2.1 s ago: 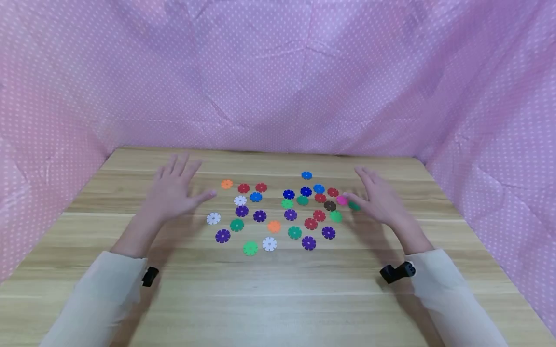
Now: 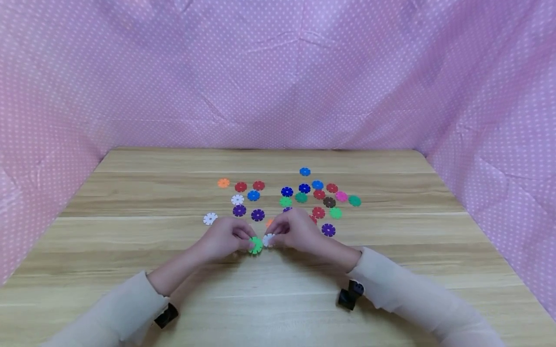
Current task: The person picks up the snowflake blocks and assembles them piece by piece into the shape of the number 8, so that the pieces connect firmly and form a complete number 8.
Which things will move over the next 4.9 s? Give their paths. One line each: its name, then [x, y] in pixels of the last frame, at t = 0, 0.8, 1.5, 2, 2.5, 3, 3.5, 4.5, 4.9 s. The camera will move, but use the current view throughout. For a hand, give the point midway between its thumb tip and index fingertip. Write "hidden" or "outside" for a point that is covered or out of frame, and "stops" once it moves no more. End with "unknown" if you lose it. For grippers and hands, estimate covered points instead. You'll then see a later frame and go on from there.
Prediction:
light green snowflake block: [255, 246] [264, 228] [266, 228] [274, 230] [276, 242] [273, 245] [266, 245] stops
white snowflake block: [268, 240] [276, 224] [277, 225] [282, 225] [282, 232] [279, 234] [271, 233] stops
purple snowflake block: [307, 243] [307, 243] [307, 243] [307, 243] [307, 243] [307, 243] [308, 241] [289, 232] [287, 227]
left hand: [251, 245] [259, 225] [261, 228] [268, 229] [271, 238] [270, 242] [261, 243] stops
right hand: [264, 241] [275, 224] [275, 226] [281, 224] [281, 233] [283, 230] [305, 239] [288, 233] [282, 224]

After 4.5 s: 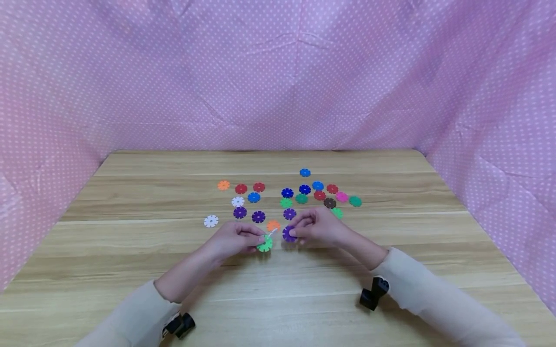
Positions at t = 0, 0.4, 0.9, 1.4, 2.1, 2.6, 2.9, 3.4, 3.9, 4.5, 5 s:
light green snowflake block: [265, 244] [266, 246] [270, 248] [274, 243] [279, 248] [277, 244] [277, 239] [275, 247] [268, 247] [262, 249] [262, 252]
white snowflake block: [272, 233] [273, 236] [277, 240] [279, 231] [284, 235] [280, 232] [279, 227] [279, 233] [271, 232] [265, 234] [265, 238]
purple snowflake block: [289, 233] [287, 228] [288, 234] [283, 221] [285, 225] [283, 222] [282, 217] [281, 223] [273, 223] [267, 226] [266, 228]
left hand: [261, 241] [264, 243] [267, 244] [269, 242] [273, 246] [269, 219] [271, 213] [276, 224] [268, 222] [261, 224] [260, 228]
right hand: [289, 234] [283, 226] [282, 231] [286, 216] [288, 225] [283, 219] [284, 213] [282, 221] [287, 221] [290, 237] [287, 235]

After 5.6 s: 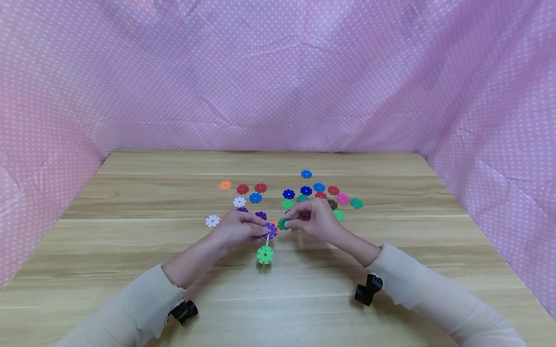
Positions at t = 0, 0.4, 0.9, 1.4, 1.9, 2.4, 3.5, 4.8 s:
light green snowflake block: [265, 254] [264, 255] [264, 256] [287, 259] [291, 266] [287, 264] [276, 259] [271, 262]
white snowflake block: [268, 241] [267, 241] [267, 242] [283, 245] [285, 253] [280, 251] [270, 247] [269, 248]
purple snowflake block: [270, 230] [271, 231] [271, 231] [282, 234] [281, 243] [277, 241] [267, 238] [269, 238]
dark green snowflake block: [283, 224] [279, 224] [278, 225] [285, 225] [283, 233] [280, 228] [270, 225] [276, 228]
purple snowflake block: [330, 236] [330, 236] [330, 236] [330, 236] [330, 236] [330, 236] [332, 233] [290, 218]
left hand: [264, 230] [265, 231] [266, 232] [275, 232] [276, 239] [271, 238] [259, 236] [265, 235]
right hand: [283, 224] [279, 224] [278, 225] [285, 223] [282, 231] [285, 224] [331, 235] [288, 216]

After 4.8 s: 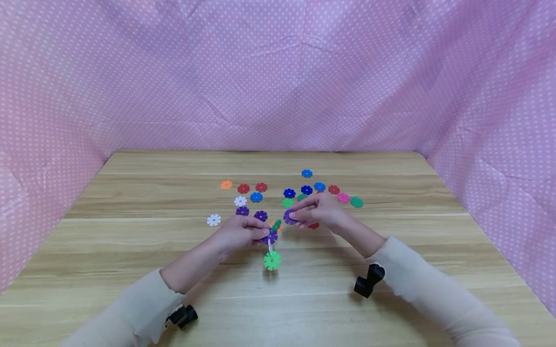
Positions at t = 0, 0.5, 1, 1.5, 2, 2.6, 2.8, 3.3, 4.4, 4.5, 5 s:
light green snowflake block: [272, 260] [270, 265] [267, 270] [280, 262] [293, 262] [291, 267] [292, 269] [299, 267] stops
white snowflake block: [270, 247] [270, 251] [269, 256] [277, 249] [287, 253] [284, 258] stops
purple snowflake block: [270, 236] [270, 240] [272, 246] [275, 239] [279, 245] [275, 250] [275, 253] [280, 256] [277, 252] stops
dark green snowflake block: [276, 227] [278, 231] [280, 239] [280, 228] [281, 232] [276, 238] stops
purple snowflake block: [290, 217] [287, 223] [288, 232] [286, 218] [280, 221] [277, 226] stops
right hand: [289, 215] [285, 221] [285, 230] [285, 215] [281, 220] [278, 227] [275, 229] [275, 230] [308, 224] stops

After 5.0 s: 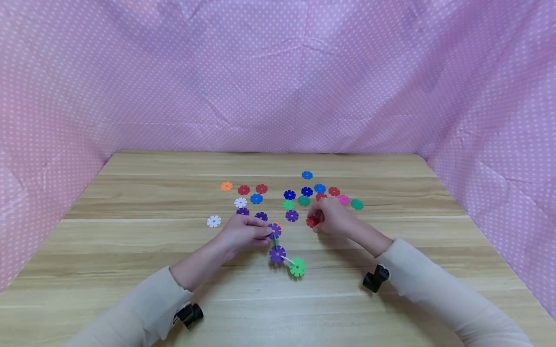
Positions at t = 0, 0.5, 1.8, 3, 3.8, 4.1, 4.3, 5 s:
light green snowflake block: [297, 267] [296, 265] [294, 268] [315, 267] [293, 263] [290, 263] [290, 263] [289, 269]
white snowflake block: [288, 259] [286, 259] [285, 259] [305, 266] [282, 261] [279, 260] stops
purple snowflake block: [277, 254] [276, 253] [276, 251] [294, 264] [271, 258] [267, 257] stops
dark green snowflake block: [275, 242] [274, 240] [277, 238] [287, 254] [264, 247] stops
purple snowflake block: [275, 230] [272, 229] [277, 227] [281, 244] [260, 237] stops
red snowflake block: [312, 222] [313, 223] [283, 219] [282, 233] [263, 225] [262, 223] [263, 223] [267, 225]
left hand: [268, 232] [267, 231] [273, 227] [276, 241] [254, 234] stops
right hand: [309, 227] [310, 227] [282, 218] [280, 231] [271, 229] [272, 233] [274, 231] [276, 216]

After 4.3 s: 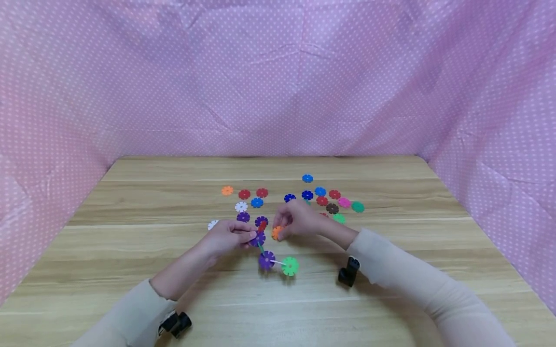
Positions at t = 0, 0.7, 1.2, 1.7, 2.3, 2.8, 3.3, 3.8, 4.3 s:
light green snowflake block: [290, 266] [289, 272] [284, 286] [295, 276] [316, 263] [316, 266] [313, 267] stops
white snowflake block: [279, 263] [278, 266] [273, 277] [285, 270] [306, 265] [305, 269] [302, 271] stops
purple snowflake block: [267, 260] [266, 262] [264, 269] [274, 264] [295, 265] [295, 269] [292, 272] stops
dark green snowflake block: [261, 249] [263, 251] [263, 257] [270, 252] [286, 257] [286, 263] [282, 265] stops
purple snowflake block: [257, 238] [260, 240] [263, 245] [269, 241] [278, 249] [277, 253] [274, 257] stops
red snowflake block: [262, 227] [266, 229] [271, 235] [274, 230] [278, 236] [278, 241] [273, 245] stops
orange snowflake block: [277, 232] [279, 221] [279, 228] [278, 222] [277, 225] [278, 230] [274, 234] [271, 236] [270, 236]
left hand: [253, 236] [256, 237] [259, 242] [263, 237] [272, 249] [270, 244] [267, 234] stops
right hand: [274, 235] [275, 219] [273, 227] [273, 217] [276, 222] [277, 226] [272, 229] [273, 223] [289, 217]

